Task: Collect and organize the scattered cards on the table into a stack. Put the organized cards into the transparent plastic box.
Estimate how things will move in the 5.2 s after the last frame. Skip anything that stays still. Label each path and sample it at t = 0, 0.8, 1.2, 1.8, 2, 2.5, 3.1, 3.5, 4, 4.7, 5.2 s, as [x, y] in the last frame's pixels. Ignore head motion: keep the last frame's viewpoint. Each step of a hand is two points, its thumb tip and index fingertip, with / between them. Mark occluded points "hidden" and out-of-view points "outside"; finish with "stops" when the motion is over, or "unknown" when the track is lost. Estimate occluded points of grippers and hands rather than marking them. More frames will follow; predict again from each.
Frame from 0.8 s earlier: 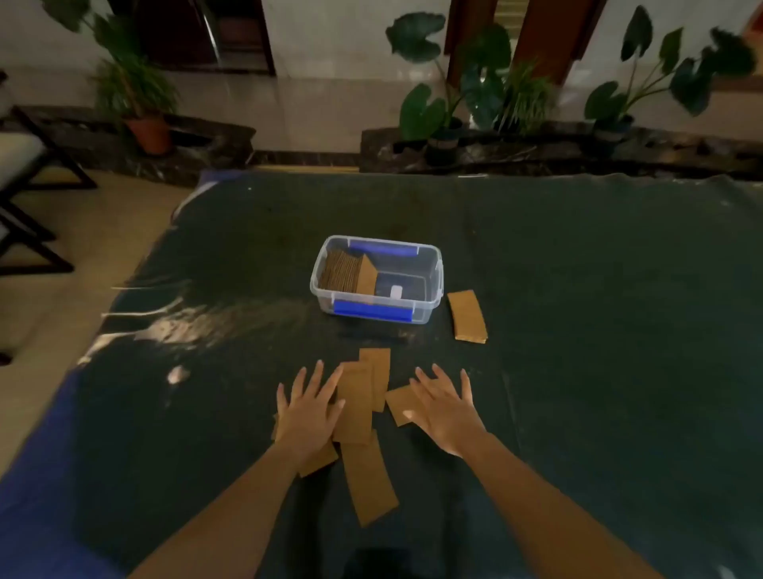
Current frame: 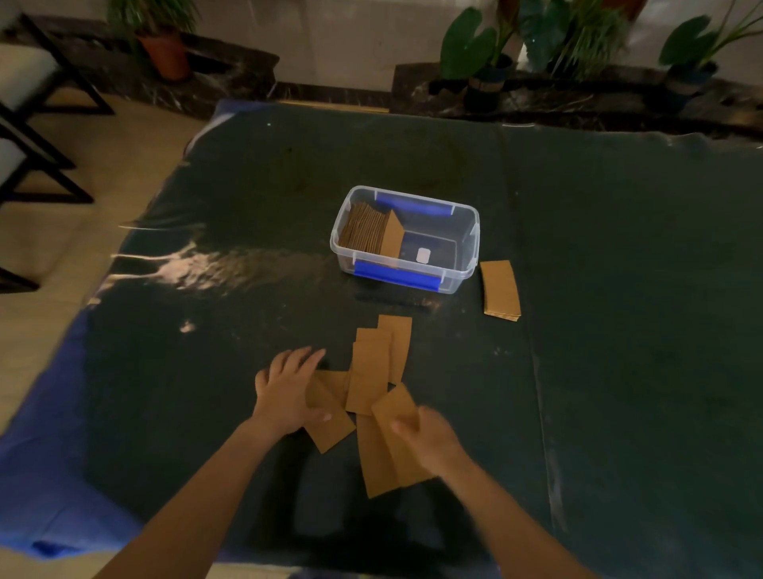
brown cardboard cards: [401, 432] [414, 457] [456, 458] [390, 351] [387, 350] [449, 335] [506, 279] [512, 286] [472, 335] [425, 353] [415, 356]
brown cardboard cards: [325, 412] [278, 388] [389, 355] [361, 344] hidden hidden hidden hidden hidden hidden hidden
left hand: [332, 412]/[320, 347] [287, 379]/[271, 373] [390, 362]/[354, 353] [362, 355]/[343, 343] [378, 350]/[346, 344] [442, 327]/[446, 319] [511, 280]/[476, 262] [521, 285]/[495, 267] [457, 351]/[464, 287] [416, 385]/[405, 322] [408, 377]/[395, 330]
right hand: [392, 420]/[404, 423] [409, 448]/[427, 442] [447, 445]/[468, 433] [387, 341]/[417, 333] [377, 350]/[413, 338] [467, 328]/[481, 317] [521, 279]/[527, 267] [523, 289]/[528, 271] [474, 344]/[502, 310] [440, 364]/[437, 323] [432, 367]/[435, 326]

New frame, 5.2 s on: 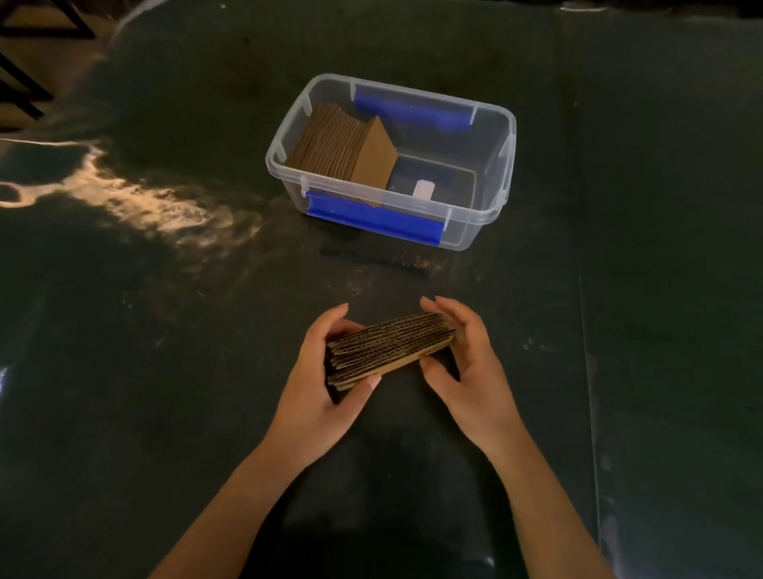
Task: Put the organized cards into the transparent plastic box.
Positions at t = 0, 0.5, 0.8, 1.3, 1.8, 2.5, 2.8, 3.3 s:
brown cardboard cards: [390, 349] [386, 343] [385, 344] [388, 339] [468, 110] [463, 169] [474, 176] [475, 178]
left hand: [378, 381]/[353, 306] [365, 381]/[335, 301] [370, 385]/[324, 302] [361, 369]/[341, 313] [451, 149]/[438, 80] [480, 196]/[447, 184] [491, 186]/[461, 193] [485, 198]/[463, 198]
right hand: [419, 365]/[429, 300] [426, 348]/[415, 298] [430, 348]/[418, 298] [435, 339]/[422, 302] [501, 121]/[488, 92] [467, 157]/[463, 160] [485, 141]/[464, 135] [478, 153]/[468, 145]

